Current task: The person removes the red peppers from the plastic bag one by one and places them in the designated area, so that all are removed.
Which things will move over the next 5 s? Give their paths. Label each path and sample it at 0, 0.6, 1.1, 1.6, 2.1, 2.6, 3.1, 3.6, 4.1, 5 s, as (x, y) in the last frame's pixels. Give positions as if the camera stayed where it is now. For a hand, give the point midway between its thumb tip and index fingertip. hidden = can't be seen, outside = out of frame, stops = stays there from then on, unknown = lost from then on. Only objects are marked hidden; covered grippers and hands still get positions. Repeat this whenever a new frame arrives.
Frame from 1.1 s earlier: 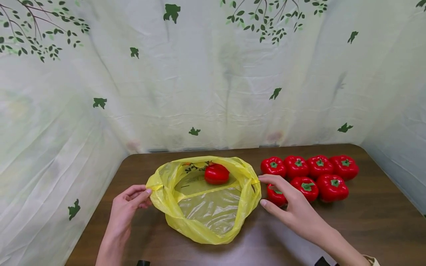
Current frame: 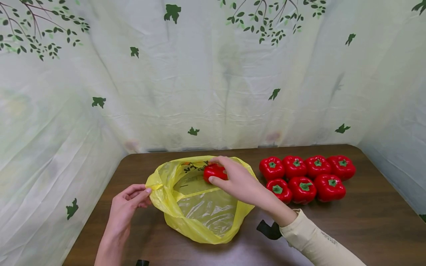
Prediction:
red bell pepper: (215, 174) (213, 174) (212, 173) (208, 178) (205, 181) (205, 182) (212, 181) (216, 190) (226, 194) (262, 191)
right hand: (203, 171) (199, 167) (202, 169) (200, 176) (197, 179) (199, 180) (208, 179) (213, 188) (224, 192) (260, 191)

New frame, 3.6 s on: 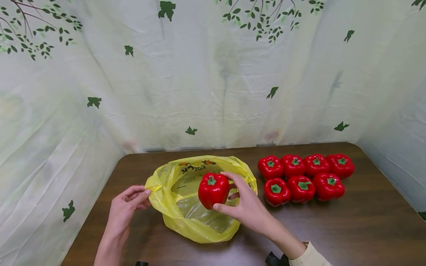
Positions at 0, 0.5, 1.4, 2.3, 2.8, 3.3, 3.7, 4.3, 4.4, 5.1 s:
red bell pepper: (214, 191) (224, 195) (260, 191) (308, 191) (338, 186) (358, 177) (369, 174) (364, 182) (362, 184) (357, 187)
right hand: (210, 189) (222, 192) (258, 191) (307, 194) (339, 189) (357, 178) (370, 175) (360, 183) (359, 185) (355, 187)

